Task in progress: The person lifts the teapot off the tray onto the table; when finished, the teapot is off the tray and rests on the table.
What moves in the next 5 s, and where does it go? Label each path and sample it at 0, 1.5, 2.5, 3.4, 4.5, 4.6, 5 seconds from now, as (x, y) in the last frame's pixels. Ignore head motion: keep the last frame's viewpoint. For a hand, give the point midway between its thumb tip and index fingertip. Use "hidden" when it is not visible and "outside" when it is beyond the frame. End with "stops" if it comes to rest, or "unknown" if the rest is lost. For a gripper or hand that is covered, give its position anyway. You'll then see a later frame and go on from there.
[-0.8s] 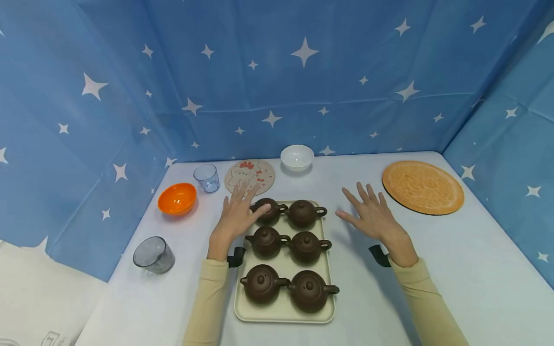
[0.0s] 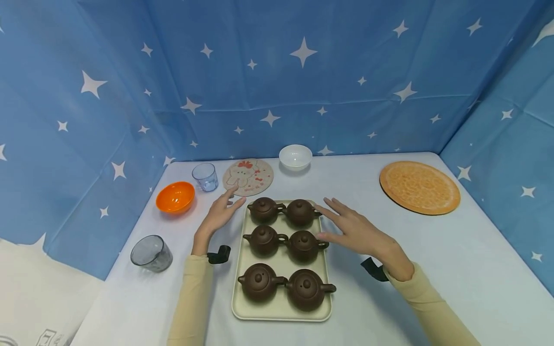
small brown clay teapot: (299, 212) (299, 213) (300, 214) (301, 214) (376, 196) (380, 196) (384, 198)
left hand: (245, 192) (249, 210) (248, 214) stops
right hand: (321, 220) (316, 212) (317, 213) (320, 211) (400, 195) (404, 195) (407, 198)

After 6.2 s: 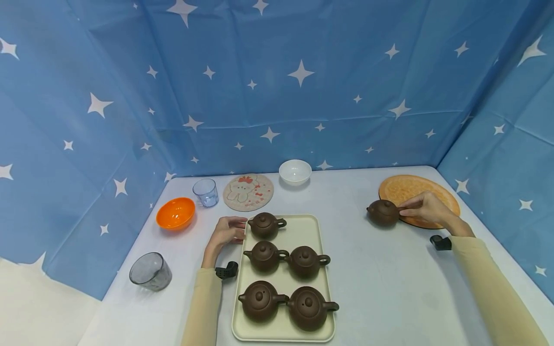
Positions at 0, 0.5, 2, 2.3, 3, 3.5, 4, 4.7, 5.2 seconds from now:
small brown clay teapot: (264, 226) (264, 226) (264, 226) (264, 225) (265, 226) (266, 226) (275, 212) (313, 206) (328, 207)
right hand: (405, 211) (377, 192) (284, 222) (281, 224) (281, 224) (283, 222) (295, 209) (332, 203) (348, 204)

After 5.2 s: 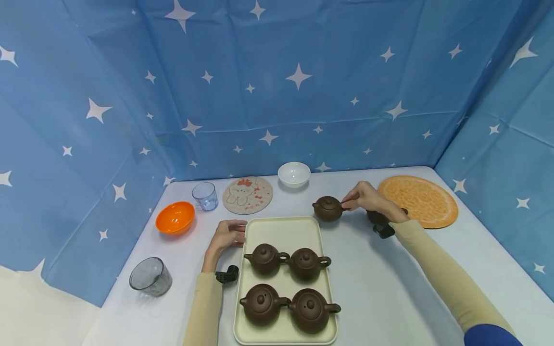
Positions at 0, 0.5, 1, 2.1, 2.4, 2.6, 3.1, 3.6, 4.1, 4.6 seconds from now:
right hand: (347, 205) (350, 209) (349, 210) (348, 204) (340, 201) (335, 204) (326, 233) (325, 252) (325, 262) (324, 262)

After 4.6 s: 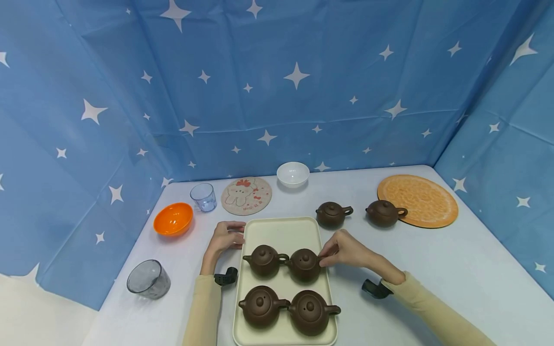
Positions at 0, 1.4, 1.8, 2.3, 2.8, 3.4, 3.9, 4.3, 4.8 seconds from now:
small brown clay teapot: (304, 264) (309, 256) (328, 249) (363, 239) (387, 240) (401, 243) stops
right hand: (324, 263) (328, 253) (347, 245) (384, 236) (409, 239) (423, 241) stops

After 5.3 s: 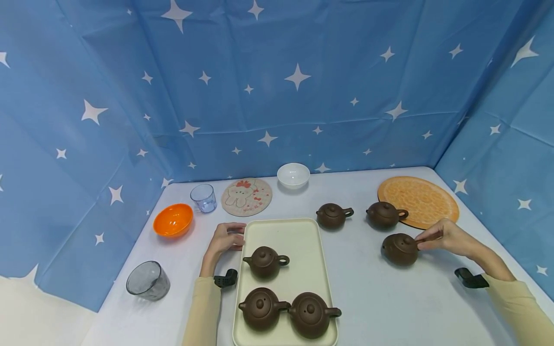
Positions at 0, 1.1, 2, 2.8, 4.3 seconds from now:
right hand: (423, 246) (365, 228) (299, 244) (283, 254) (281, 260)

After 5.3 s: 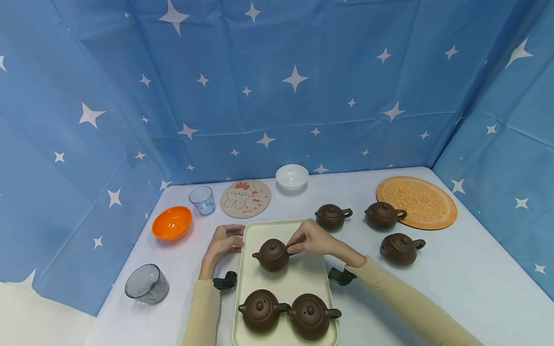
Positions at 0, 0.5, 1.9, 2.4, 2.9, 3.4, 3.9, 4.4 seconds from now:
small brown clay teapot: (273, 255) (294, 247) (338, 247) stops
right hand: (291, 252) (313, 242) (357, 244) (358, 245) (359, 246) (359, 246) (360, 232) (350, 244)

